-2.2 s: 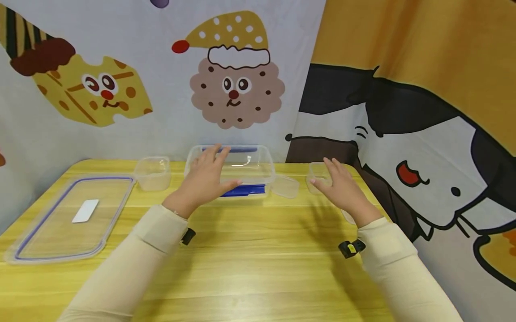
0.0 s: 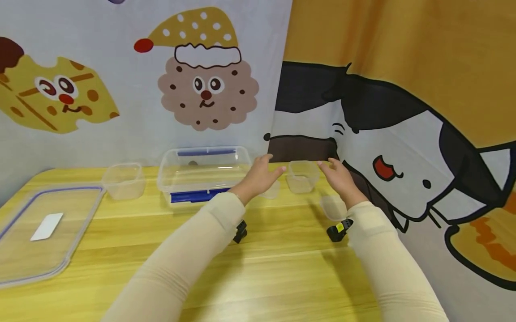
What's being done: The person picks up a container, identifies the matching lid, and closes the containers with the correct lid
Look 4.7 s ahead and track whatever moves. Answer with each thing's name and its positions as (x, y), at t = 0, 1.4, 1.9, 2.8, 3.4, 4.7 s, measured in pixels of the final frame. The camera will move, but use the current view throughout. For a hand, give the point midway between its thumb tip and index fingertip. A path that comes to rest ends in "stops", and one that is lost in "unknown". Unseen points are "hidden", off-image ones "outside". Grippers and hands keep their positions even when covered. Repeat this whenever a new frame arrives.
left hand: (279, 160) (282, 169) (283, 170) (288, 178) (290, 180) (289, 174)
right hand: (327, 159) (319, 169) (317, 170) (318, 179) (315, 178) (318, 171)

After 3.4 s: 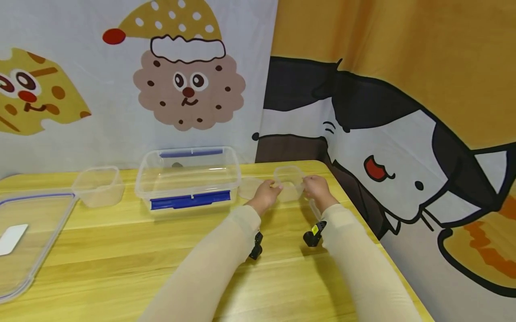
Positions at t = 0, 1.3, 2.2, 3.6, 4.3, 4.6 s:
small clear plastic container: (289, 182) (289, 178) (281, 175) (241, 193) (220, 207) (213, 213)
left hand: (279, 182) (279, 176) (269, 176) (224, 196) (201, 210) (195, 215)
right hand: (306, 179) (309, 173) (303, 170) (261, 187) (240, 198) (234, 204)

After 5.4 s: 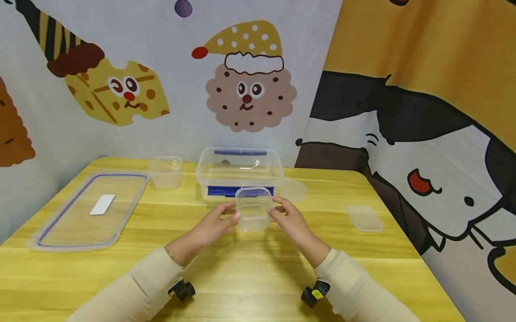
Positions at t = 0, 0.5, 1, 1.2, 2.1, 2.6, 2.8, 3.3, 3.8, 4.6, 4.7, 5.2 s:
small clear plastic container: (253, 208) (249, 213) (245, 217) stops
left hand: (239, 210) (233, 213) (230, 216) (230, 217) stops
right hand: (271, 203) (267, 208) (262, 211) (261, 213) (259, 217) (259, 217) (259, 218) (259, 217) (265, 214) (293, 194) (300, 193) (323, 190)

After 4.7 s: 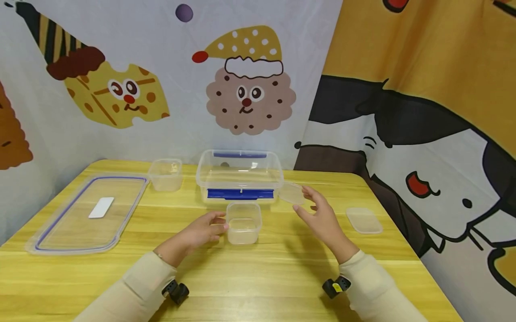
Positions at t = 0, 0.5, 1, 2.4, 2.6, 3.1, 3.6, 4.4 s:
right hand: (300, 196) (323, 192) (340, 192) (371, 211) (372, 213) (372, 220) (371, 225) (373, 220)

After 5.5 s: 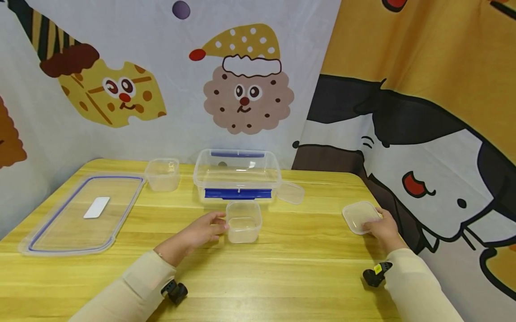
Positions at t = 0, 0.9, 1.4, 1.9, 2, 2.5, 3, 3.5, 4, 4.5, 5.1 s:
small translucent square lid: (361, 217) (359, 213) (357, 210) (349, 204) (347, 203) (334, 199) (317, 196) (307, 194) (298, 191) (291, 189) (279, 189)
left hand: (227, 222) (228, 221) (228, 221) (227, 220) (226, 220) (226, 218) (222, 213) (222, 207) (223, 198) (230, 193) (237, 189)
right hand: (374, 219) (372, 214) (370, 209) (360, 203) (357, 202) (344, 194) (326, 191) (316, 190) (307, 186) (299, 186) (290, 188)

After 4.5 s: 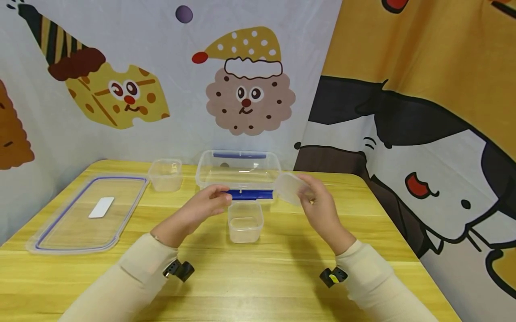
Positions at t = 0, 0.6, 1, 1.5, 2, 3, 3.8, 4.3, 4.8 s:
small translucent square lid: (292, 189) (280, 189) (268, 189) (257, 192) (254, 195) (253, 198) (251, 200) (249, 199) (247, 198)
left hand: (231, 193) (238, 189) (243, 188) (248, 186) (249, 187) (247, 190) (243, 191) (238, 191) (236, 191)
right hand: (300, 186) (291, 188) (282, 189) (270, 191) (263, 200) (264, 202) (264, 199) (269, 194) (269, 193)

